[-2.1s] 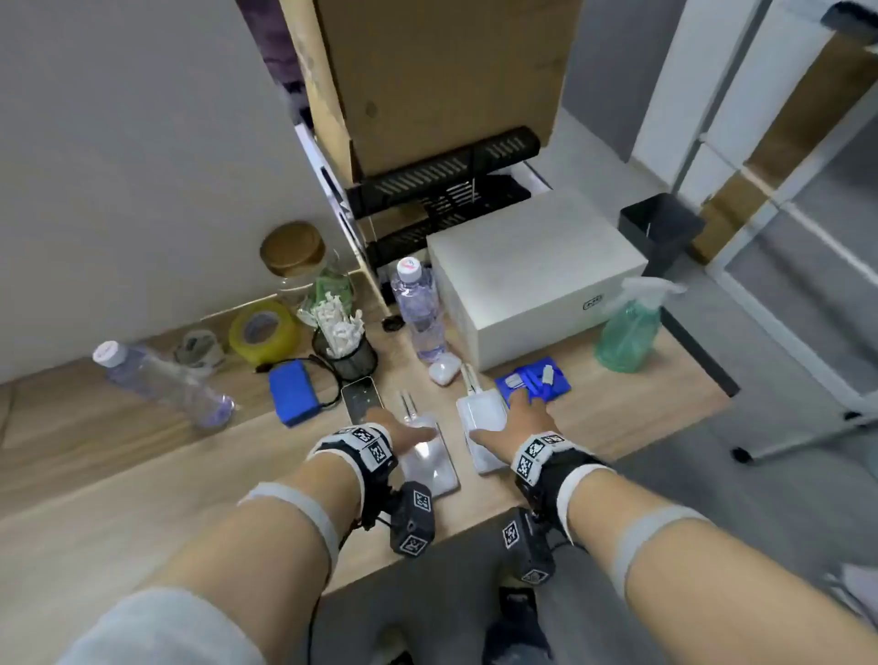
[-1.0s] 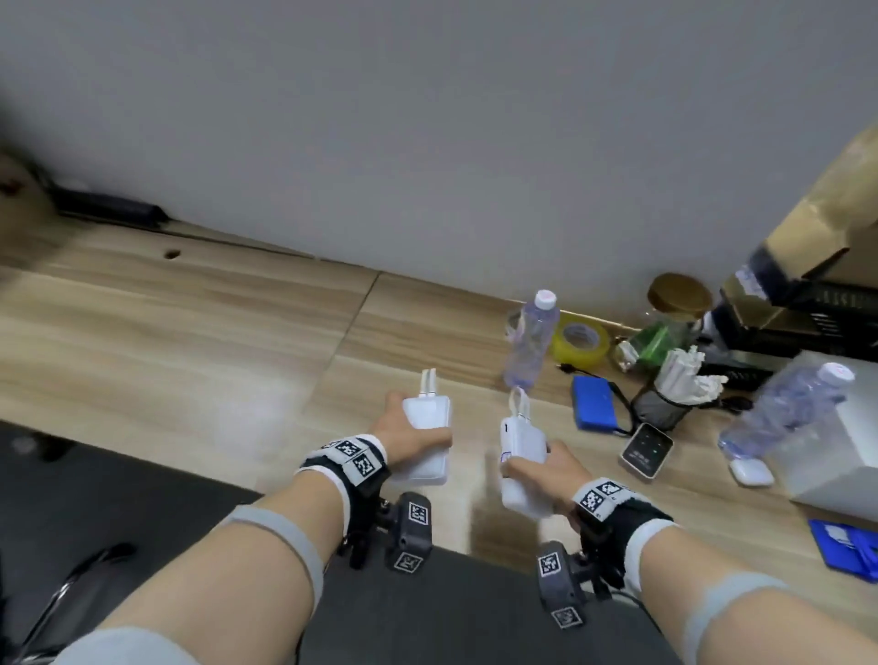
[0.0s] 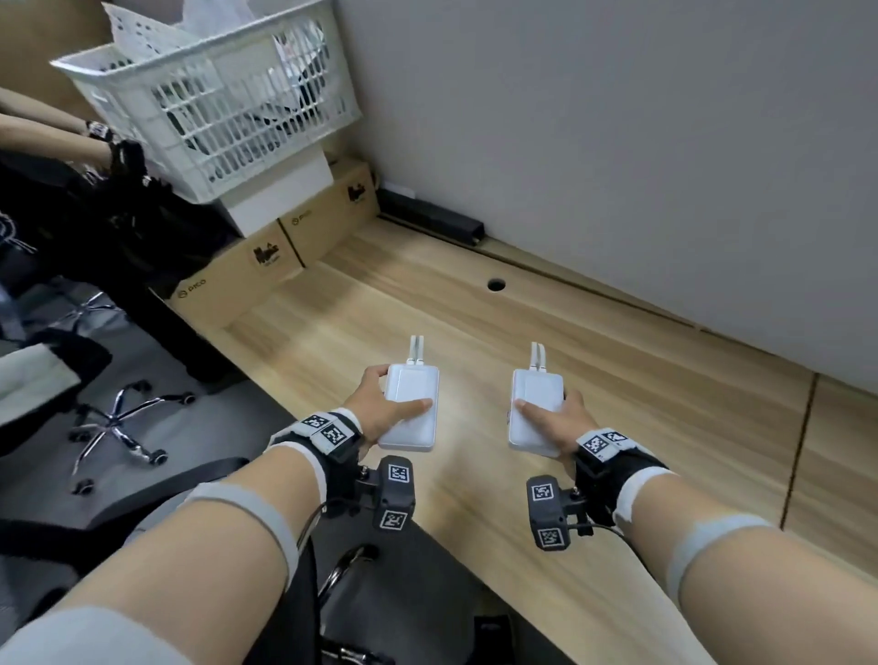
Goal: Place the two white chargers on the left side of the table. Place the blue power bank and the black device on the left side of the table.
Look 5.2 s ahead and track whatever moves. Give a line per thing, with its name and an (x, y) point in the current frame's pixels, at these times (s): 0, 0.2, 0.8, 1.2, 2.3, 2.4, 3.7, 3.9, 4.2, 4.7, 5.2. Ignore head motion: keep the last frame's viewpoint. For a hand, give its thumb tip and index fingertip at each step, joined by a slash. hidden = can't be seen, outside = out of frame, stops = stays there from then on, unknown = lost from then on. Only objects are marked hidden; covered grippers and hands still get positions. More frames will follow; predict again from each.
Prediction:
white charger with loop cable: (410, 406) (393, 366) (372, 272) (365, 237) stops
white charger with loop cable: (535, 409) (509, 380) (430, 295) (397, 254) (392, 244) stops
left hand: (434, 405)/(398, 374) (409, 363)/(389, 351) (385, 268)/(367, 263) (369, 251)/(367, 248) (374, 236)/(380, 219) (395, 236)/(401, 223) outside outside outside outside outside
right hand: (508, 405)/(544, 396) (485, 370)/(519, 373) (420, 288)/(452, 293) (396, 256)/(417, 249) (404, 254)/(425, 235) (423, 256)/(448, 240) outside outside outside outside outside

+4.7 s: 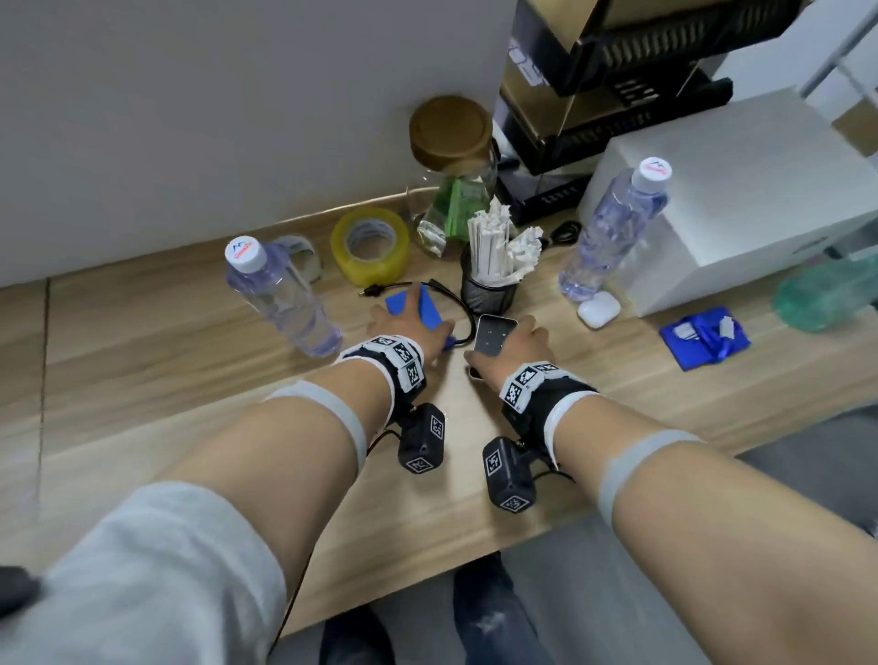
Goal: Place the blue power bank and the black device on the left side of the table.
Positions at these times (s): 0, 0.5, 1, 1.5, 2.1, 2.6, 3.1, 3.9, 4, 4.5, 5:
blue power bank: (416, 310) (399, 364) (140, 527) outside outside outside outside outside outside outside outside
small black device: (492, 339) (497, 374) (250, 490) outside outside outside outside outside outside outside outside
left hand: (450, 320)/(412, 280) (429, 399)/(401, 352) (145, 533)/(133, 491) outside outside outside outside outside outside outside outside
right hand: (468, 357)/(521, 329) (486, 404)/(517, 346) (194, 512)/(262, 472) outside outside outside outside outside outside outside outside

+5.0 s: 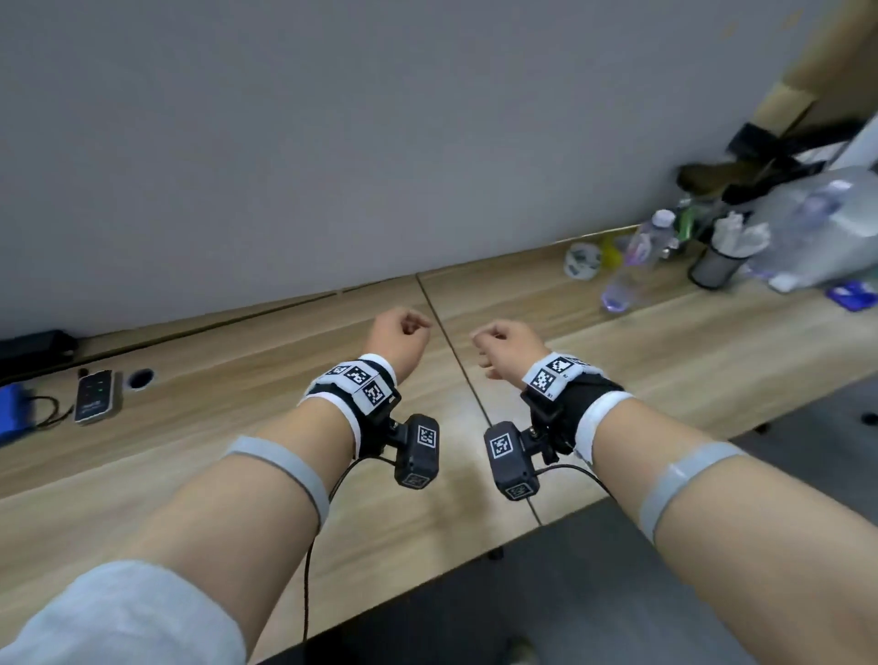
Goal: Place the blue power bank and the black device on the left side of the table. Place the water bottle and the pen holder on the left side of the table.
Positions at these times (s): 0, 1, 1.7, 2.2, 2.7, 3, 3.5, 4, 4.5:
clear water bottle: (639, 261) (639, 261) (653, 251) (630, 277) (479, 374) (363, 443) (166, 424) (103, 383) (111, 312)
black mesh pen holder with white sticks: (726, 252) (726, 252) (727, 246) (680, 252) (542, 310) (447, 346) (291, 362) (223, 350) (203, 322)
left hand: (425, 330)/(433, 327) (633, 281)/(618, 269) (679, 252)/(643, 248) (650, 276)/(617, 275) (502, 362)/(458, 361) (397, 420)/(339, 416) (202, 404)/(168, 414) (133, 379)/(99, 369) (131, 321)/(108, 300)
right hand: (473, 336)/(469, 343) (704, 299)/(711, 296) (710, 259)/(725, 258) (676, 264)/(667, 255) (540, 336)/(525, 307) (439, 379)/(439, 335) (273, 391)/(293, 354) (211, 377)/(236, 342) (182, 351)/(214, 325)

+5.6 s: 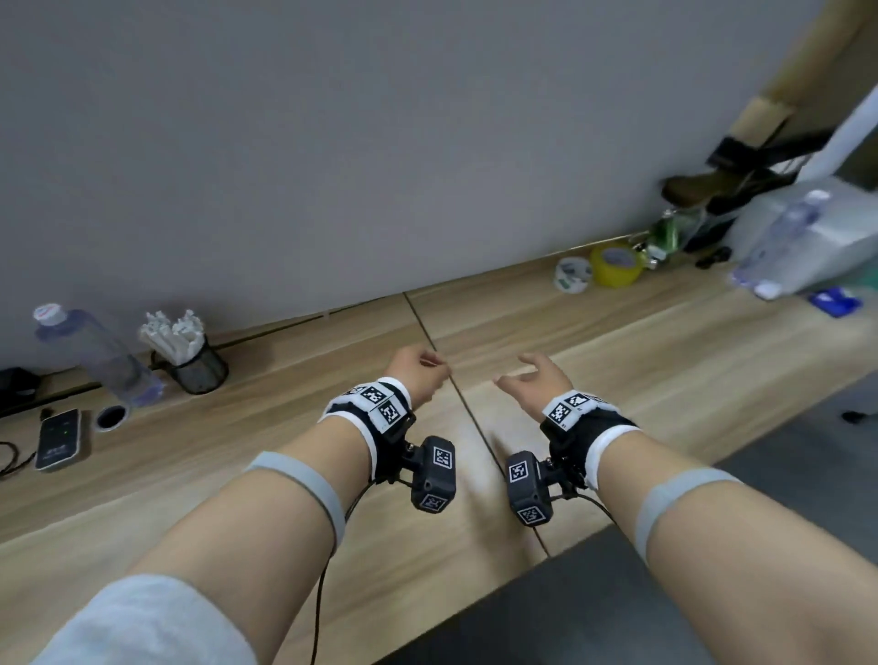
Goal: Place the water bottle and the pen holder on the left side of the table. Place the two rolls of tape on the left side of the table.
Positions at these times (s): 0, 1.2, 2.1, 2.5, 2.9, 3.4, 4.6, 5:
small clear tape roll: (572, 274) (572, 274) (568, 287) (535, 314) (424, 427) (212, 601) outside outside
yellow tape roll: (617, 263) (617, 263) (606, 270) (583, 292) (490, 374) (331, 509) outside outside
left hand: (448, 370)/(446, 369) (589, 268)/(590, 276) (590, 291)/(558, 273) (563, 313)/(519, 297) (468, 425)/(399, 410) (259, 600)/(156, 596) outside outside
right hand: (493, 378)/(516, 360) (668, 277)/(675, 281) (611, 283)/(603, 248) (588, 308)/(572, 266) (506, 410)/(473, 336) (339, 571)/(306, 468) outside outside

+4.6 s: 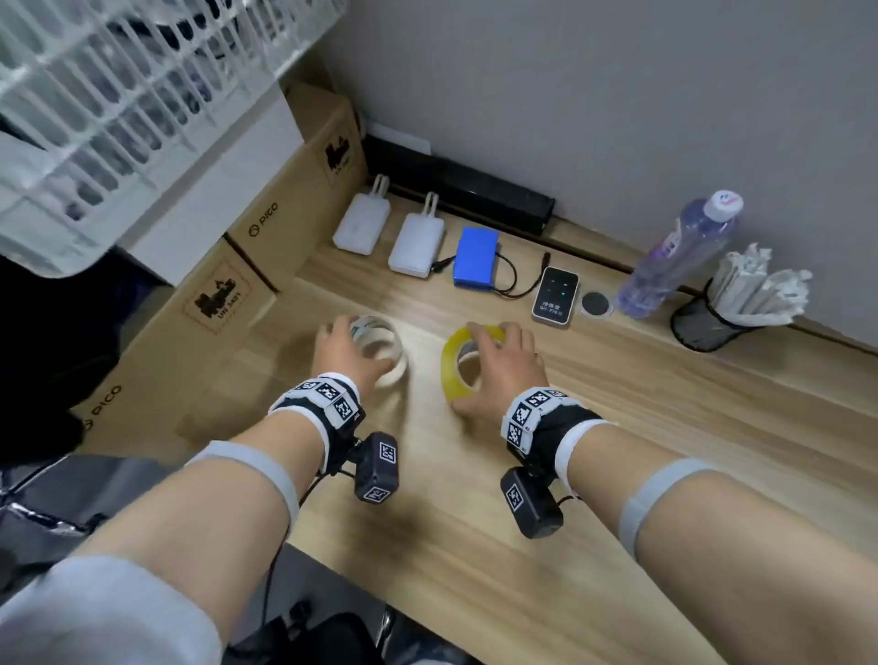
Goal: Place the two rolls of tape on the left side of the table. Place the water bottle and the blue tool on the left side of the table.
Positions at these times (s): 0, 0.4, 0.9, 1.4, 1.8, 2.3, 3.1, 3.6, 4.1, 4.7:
small clear tape roll: (376, 350) (345, 294) (336, 291) stops
yellow tape roll: (475, 365) (410, 313) (417, 315) stops
left hand: (392, 363)/(356, 326) (366, 307)/(332, 278) (394, 305)/(370, 262) (834, 512)/(839, 479) outside outside outside outside outside outside
right hand: (454, 404)/(475, 324) (393, 347)/(409, 279) (431, 333)/(462, 275) outside outside unknown

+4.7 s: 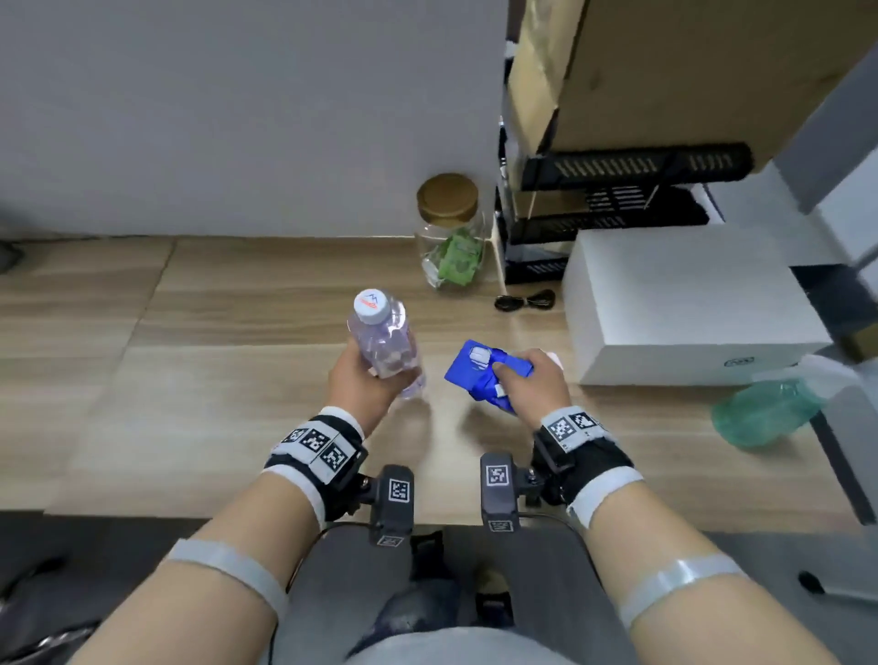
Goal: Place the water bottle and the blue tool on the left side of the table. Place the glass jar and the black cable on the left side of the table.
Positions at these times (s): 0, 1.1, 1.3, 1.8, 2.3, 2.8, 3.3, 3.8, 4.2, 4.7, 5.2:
clear water bottle: (387, 343) outside outside outside outside outside outside outside hidden hidden hidden
flat blue tool with strap: (488, 374) outside outside outside outside outside outside outside hidden hidden hidden
left hand: (419, 372)/(396, 342) outside outside outside outside outside outside outside (25, 355)/(44, 351) (235, 337)/(244, 334) (399, 297)/(399, 269)
right hand: (494, 367)/(502, 369) outside outside outside outside outside outside outside (97, 388)/(120, 389) (304, 401)/(307, 407) (476, 379)/(470, 371)

